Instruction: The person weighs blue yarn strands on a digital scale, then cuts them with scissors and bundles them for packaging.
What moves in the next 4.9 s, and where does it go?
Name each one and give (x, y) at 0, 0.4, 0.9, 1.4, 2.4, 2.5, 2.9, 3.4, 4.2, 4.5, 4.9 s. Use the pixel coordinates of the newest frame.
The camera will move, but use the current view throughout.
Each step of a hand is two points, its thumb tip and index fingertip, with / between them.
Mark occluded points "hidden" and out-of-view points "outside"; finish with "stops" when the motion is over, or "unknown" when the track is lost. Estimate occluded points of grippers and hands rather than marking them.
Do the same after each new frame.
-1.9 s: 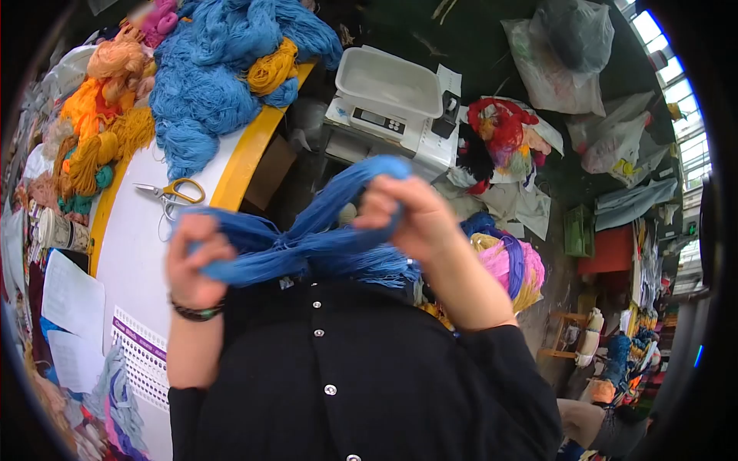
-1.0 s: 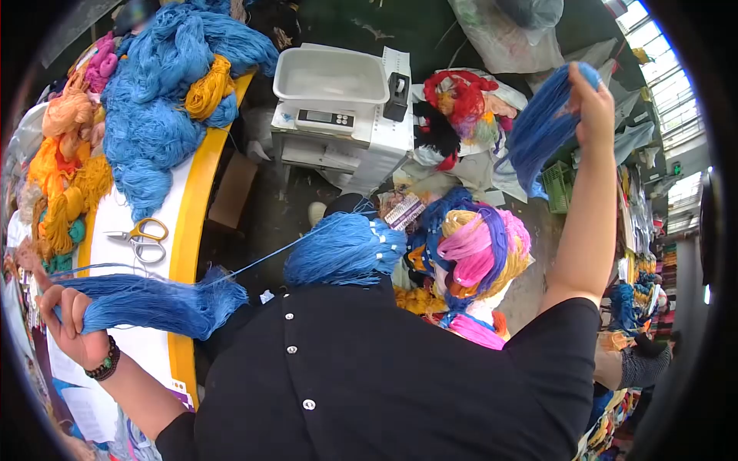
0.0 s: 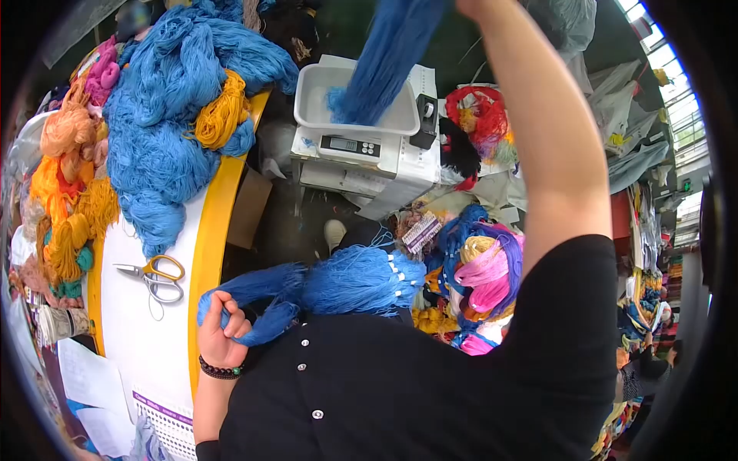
loose blue yarn hank: (256, 300) (249, 298) (255, 295) (254, 307) (269, 306) (265, 305) (248, 312) (223, 341) (221, 365) (184, 343) (180, 368)
small blue yarn skein: (386, 58) (350, 103) (358, 103) (358, 103) (351, 99) (348, 99) (391, 93) (262, 322) (281, 324) (396, 251) (518, 208)
left hand: (210, 296)/(223, 297) (212, 289)/(224, 290) (234, 279)/(248, 274) (277, 307)/(280, 278) (255, 296)/(267, 284) (251, 296)/(264, 285) (219, 298)/(231, 283) (239, 321)/(259, 328) (192, 351)/(209, 364) (73, 374)/(70, 374) (68, 379)/(65, 371)
right hand: outside (363, 140)/(360, 129) (322, 187)/(325, 177) (279, 301)/(280, 305) (360, 133)/(357, 116) (356, 128)/(356, 116) outside (258, 315)/(256, 322) (300, 291)/(299, 299) (521, 182)/(518, 189) (601, 146)/(598, 162)

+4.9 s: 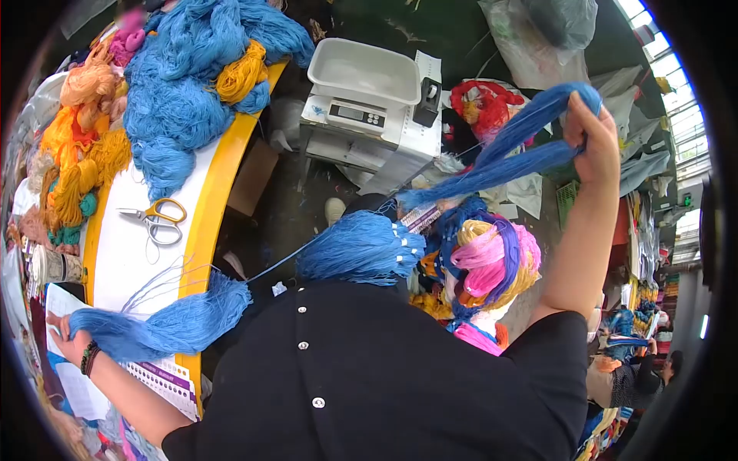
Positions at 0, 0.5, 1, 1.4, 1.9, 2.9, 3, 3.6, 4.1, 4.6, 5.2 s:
loose blue yarn hank: (167, 326) (168, 307) (184, 279) (206, 247) (231, 253) (230, 243) (232, 243) (212, 271) (182, 256) (200, 290) (210, 276)
small blue yarn skein: (507, 150) (499, 89) (409, 68) (358, 63) (368, 72) (368, 72) (368, 72) (388, 20) (252, 260) (259, 270) (269, 267)
small white number label: hidden hidden hidden hidden hidden (420, 104) (400, 74) (329, 105) (184, 206) (272, 216) (288, 266)
left hand: (52, 325)/(50, 316) (49, 291)/(48, 278) unknown

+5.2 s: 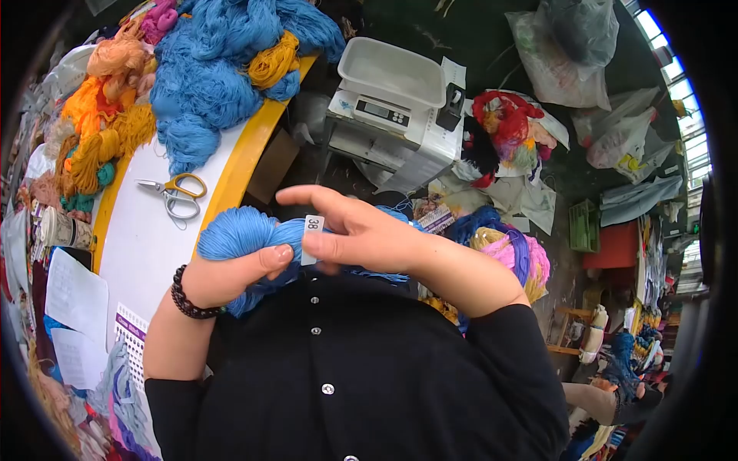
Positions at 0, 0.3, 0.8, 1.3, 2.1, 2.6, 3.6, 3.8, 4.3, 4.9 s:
loose blue yarn hank: (234, 237) (232, 241) (223, 250) (247, 243) (272, 205) (270, 205) (258, 199) (247, 201) (240, 229) (245, 234)
small blue yarn skein: (293, 237) (303, 252) (293, 256) (302, 233) (320, 199) (321, 194) (312, 190) (298, 196) (298, 214) (289, 244)
small white number label: (312, 237) (315, 263) (295, 267) (308, 227) (303, 204) (300, 203) (297, 191) (292, 188) (289, 206) hidden
left hand: (292, 249)/(274, 275) (288, 256)/(275, 282) (280, 248)/(280, 243) (303, 234)/(300, 227) (297, 205)/(295, 205) (295, 203)/(292, 204) (290, 193)/(287, 195) (286, 193)/(285, 193) (285, 216)/(283, 216) (287, 232)/(291, 236)
right hand: (303, 245)/(289, 206) (317, 274)/(319, 262) (307, 264)/(293, 228) (317, 230)/(313, 219) (459, 113)/(462, 118) (458, 113)/(459, 114) (397, 135)/(395, 135) (320, 181)/(311, 172) (300, 210)/(293, 184) (306, 240)/(295, 224)

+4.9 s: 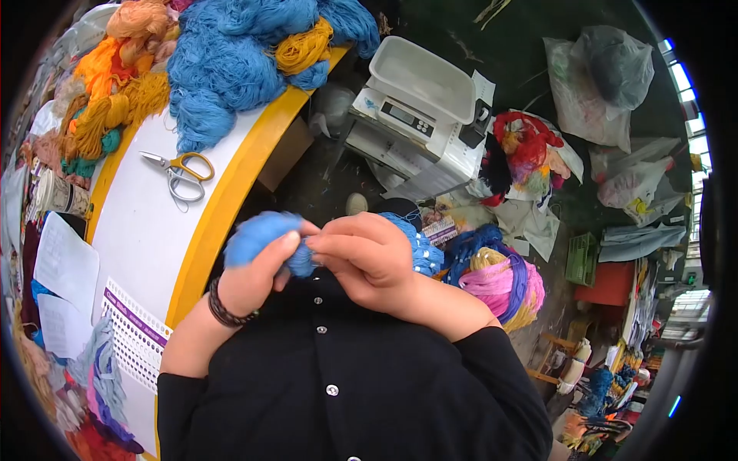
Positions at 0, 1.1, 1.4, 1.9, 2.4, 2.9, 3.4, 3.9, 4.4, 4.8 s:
loose blue yarn hank: (256, 240) (253, 258) (251, 247) (273, 242) (276, 250) (298, 259) (355, 266) (358, 275) stops
small blue yarn skein: (302, 256) (308, 248) (310, 248) (437, 206) (397, 285) (385, 281) (391, 286) hidden hidden hidden
small white number label: hidden (318, 248) (316, 246) (350, 215) (409, 290) (409, 292) (408, 295) hidden hidden hidden
left hand: (303, 245)/(305, 248) (308, 255)/(308, 247) (300, 248)/(298, 248) (253, 242)/(265, 208) (288, 272)/(295, 255) (308, 262)/(318, 260) (373, 282)/(381, 278) (373, 297)/(386, 292) (371, 295)/(381, 294) (376, 297)/(388, 291)
right hand: (322, 255)/(314, 240) (320, 243)/(316, 237) (313, 262)/(315, 240) (502, 205)/(498, 188) (482, 300)/(486, 289) (410, 285)/(420, 272) (409, 302)/(416, 294) (416, 290)/(422, 283) (399, 294)/(408, 288) (394, 299)/(397, 302)

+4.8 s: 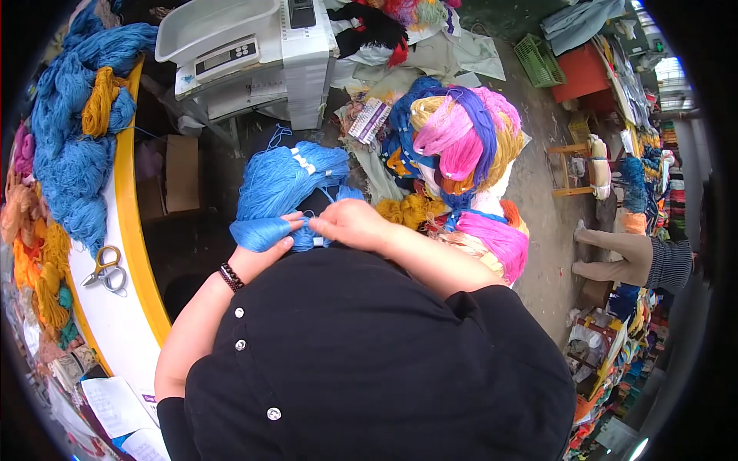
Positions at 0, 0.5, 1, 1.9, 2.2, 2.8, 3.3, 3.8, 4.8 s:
loose blue yarn hank: (258, 234) (256, 232) (258, 228) (255, 221) (239, 215) (251, 175) (249, 174) (254, 178) (227, 245)
large bunch of labeled blue skeins: (293, 203) (298, 206) (302, 212) (297, 204) (295, 208) (281, 223) (272, 243) (601, 127) (591, 152)
left hand: (291, 239)/(302, 223) (289, 240)/(299, 223) (293, 236)/(295, 220) (291, 229)/(296, 207) (260, 212)/(270, 192) (278, 175)/(286, 171) (270, 177)/(279, 170) (276, 177)/(278, 172) (184, 207)/(204, 195)
right hand: (313, 227)/(326, 225) (337, 196)/(329, 181) (317, 192)/(314, 176) (302, 183)/(309, 162) (316, 216)/(316, 186) (327, 228)/(285, 192) (337, 240)/(287, 198) unknown

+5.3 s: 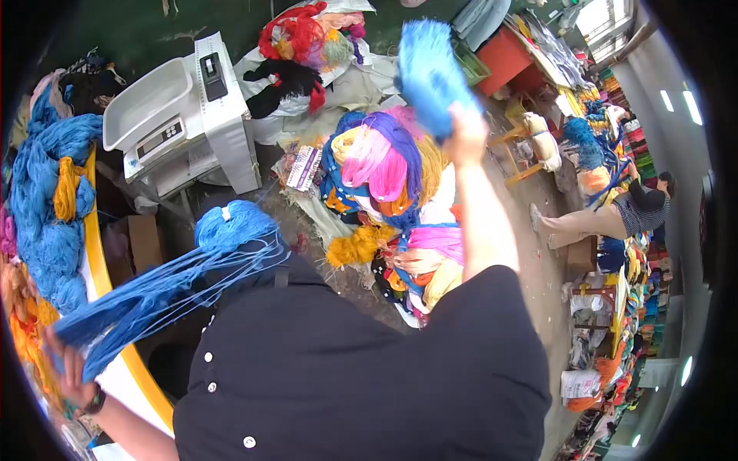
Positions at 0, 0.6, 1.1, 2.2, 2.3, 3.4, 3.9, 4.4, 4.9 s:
loose blue yarn hank: (121, 317) (115, 370) (143, 339) (80, 340) (90, 352) (107, 343) (93, 334) (98, 320) (103, 317)
large bunch of labeled blue skeins: (436, 78) (389, 143) (355, 151) stops
pair of labeled blue skeins: (235, 225) (235, 225) (216, 230) (134, 244) (157, 251) (200, 263) hidden hidden hidden
right hand: (454, 129)/(453, 108) (394, 202)/(401, 179) (229, 218)/(222, 202) (217, 165)/(198, 155) (261, 161)/(242, 148) (124, 337)/(111, 314) (97, 344)/(99, 344) (97, 325)/(98, 326) (101, 322)/(99, 321)

